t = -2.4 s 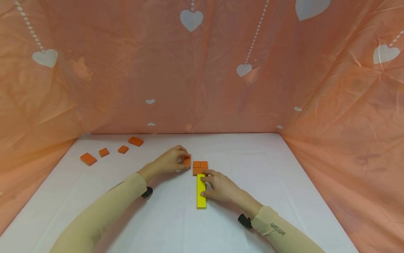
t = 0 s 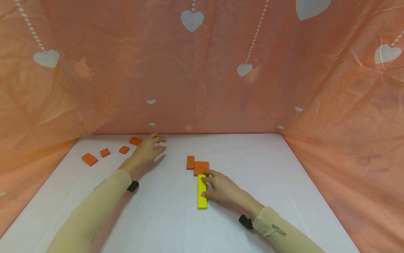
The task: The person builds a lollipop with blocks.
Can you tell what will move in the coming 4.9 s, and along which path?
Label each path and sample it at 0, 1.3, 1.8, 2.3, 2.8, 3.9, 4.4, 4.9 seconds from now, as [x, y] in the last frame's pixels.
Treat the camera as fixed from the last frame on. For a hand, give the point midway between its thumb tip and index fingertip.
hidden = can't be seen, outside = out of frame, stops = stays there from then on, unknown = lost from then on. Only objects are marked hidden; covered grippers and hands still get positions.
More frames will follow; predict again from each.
orange rectangular block: [136, 141] [137, 141] [138, 141] [138, 142] [153, 140] [203, 147] [214, 155] [213, 160]
left hand: [163, 146] [135, 142] [136, 142] [137, 143] [151, 141] [201, 150] [213, 158] [212, 162]

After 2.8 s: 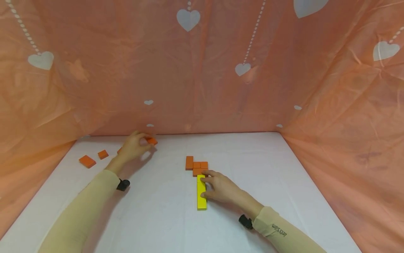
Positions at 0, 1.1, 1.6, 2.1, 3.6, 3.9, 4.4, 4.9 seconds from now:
orange rectangular block: [151, 141] [202, 147] [213, 155] [212, 160] stops
left hand: [150, 142] [200, 150] [212, 158] [211, 162] [211, 160] [211, 161] [211, 160] [199, 149]

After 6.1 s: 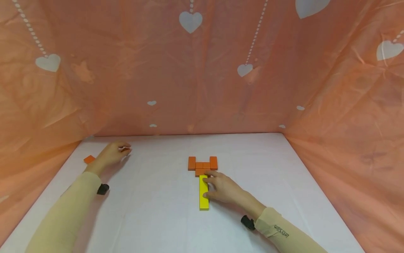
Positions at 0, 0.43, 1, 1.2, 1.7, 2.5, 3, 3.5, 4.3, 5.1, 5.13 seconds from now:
small orange square block: [124, 150] [127, 150] [130, 152] [134, 150] [153, 146] [187, 146] [200, 152] [201, 155] [201, 157] stops
left hand: [129, 149] [126, 150] [129, 152] [134, 150] [152, 147] [186, 148] [199, 154] [200, 156] stops

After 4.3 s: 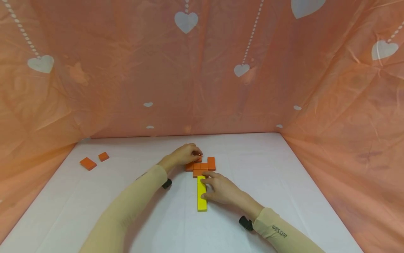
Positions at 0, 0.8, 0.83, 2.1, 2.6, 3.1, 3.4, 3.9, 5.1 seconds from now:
small orange square block: [104, 156] [104, 156] [104, 156] [104, 156] [104, 156] [104, 156] [103, 154] [104, 156] [171, 149]
left hand: [199, 157] [198, 160] [198, 160] [174, 145] [128, 145] [107, 152] [105, 154] [105, 155] [172, 151]

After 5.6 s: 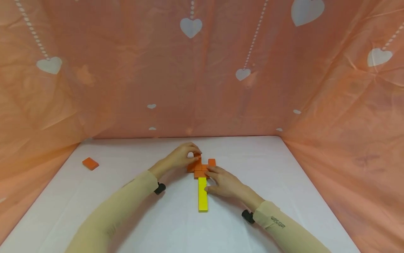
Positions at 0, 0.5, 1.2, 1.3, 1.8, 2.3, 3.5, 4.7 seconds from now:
small orange square block: [197, 154] [203, 158] [205, 160] stops
left hand: [197, 157] [204, 161] [206, 161] [206, 162] [204, 162] [205, 161] [126, 155] [90, 165]

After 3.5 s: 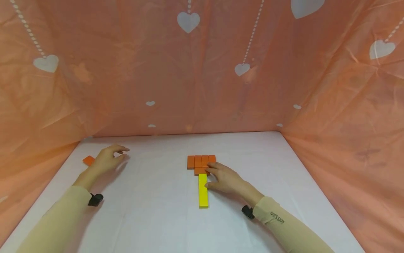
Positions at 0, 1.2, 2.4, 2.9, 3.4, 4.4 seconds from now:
orange rectangular block: [89, 161] [92, 164] [102, 160] [124, 150] [149, 145] [189, 144]
left hand: [125, 153] [90, 164] [97, 161] [119, 153] [143, 146] [185, 147]

